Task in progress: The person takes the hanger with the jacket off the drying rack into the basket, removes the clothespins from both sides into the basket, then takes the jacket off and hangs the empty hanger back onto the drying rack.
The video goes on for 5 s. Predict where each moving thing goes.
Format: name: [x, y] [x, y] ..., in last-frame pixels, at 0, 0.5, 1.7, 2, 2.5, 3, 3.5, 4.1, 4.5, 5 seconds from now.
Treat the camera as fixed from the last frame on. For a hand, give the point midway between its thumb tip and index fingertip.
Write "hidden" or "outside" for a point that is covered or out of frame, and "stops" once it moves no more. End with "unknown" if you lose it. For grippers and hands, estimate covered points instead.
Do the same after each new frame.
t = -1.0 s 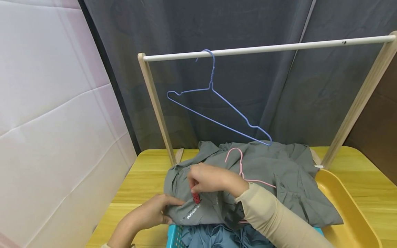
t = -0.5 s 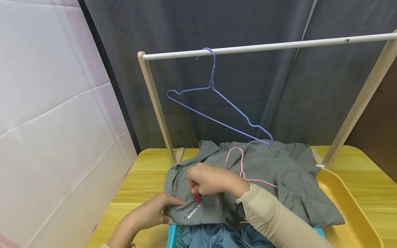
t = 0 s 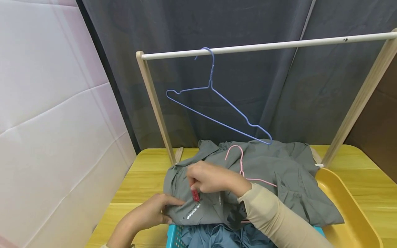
red clothespin: [196, 196] [195, 195] [194, 189] [203, 177] [223, 168] [241, 166] [262, 166] [290, 166] [308, 169] [324, 177]
gray jacket: [254, 176] [255, 176] [260, 171] [247, 187] stops
right hand: [185, 187] [185, 187] [186, 180] [195, 174] [216, 167] [234, 166] [256, 165] [283, 166] [302, 168] [319, 174]

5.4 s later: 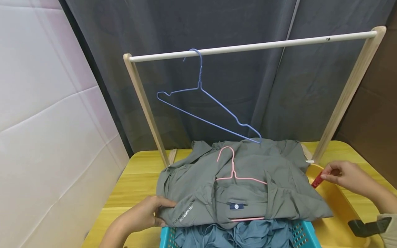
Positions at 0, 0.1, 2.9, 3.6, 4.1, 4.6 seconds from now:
right hand: [312, 177] [312, 179] [305, 191] [301, 182] [279, 187] [259, 183]

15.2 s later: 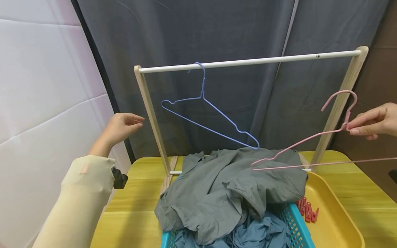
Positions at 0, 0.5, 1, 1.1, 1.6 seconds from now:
pink hanger: [338, 136] [330, 130] [316, 112] [314, 110] hidden
left hand: [136, 123] [133, 116] [139, 115] [140, 115] unknown
right hand: [337, 130] [330, 122] [314, 104] [311, 102] unknown

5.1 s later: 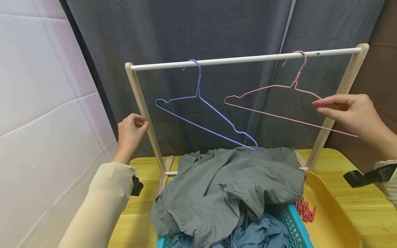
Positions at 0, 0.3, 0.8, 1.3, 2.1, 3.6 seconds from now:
left hand: [138, 121] [142, 129] [158, 146] [172, 163] [182, 180] [186, 158]
right hand: [305, 108] [298, 116] [282, 137] [266, 158] [257, 171] [261, 155]

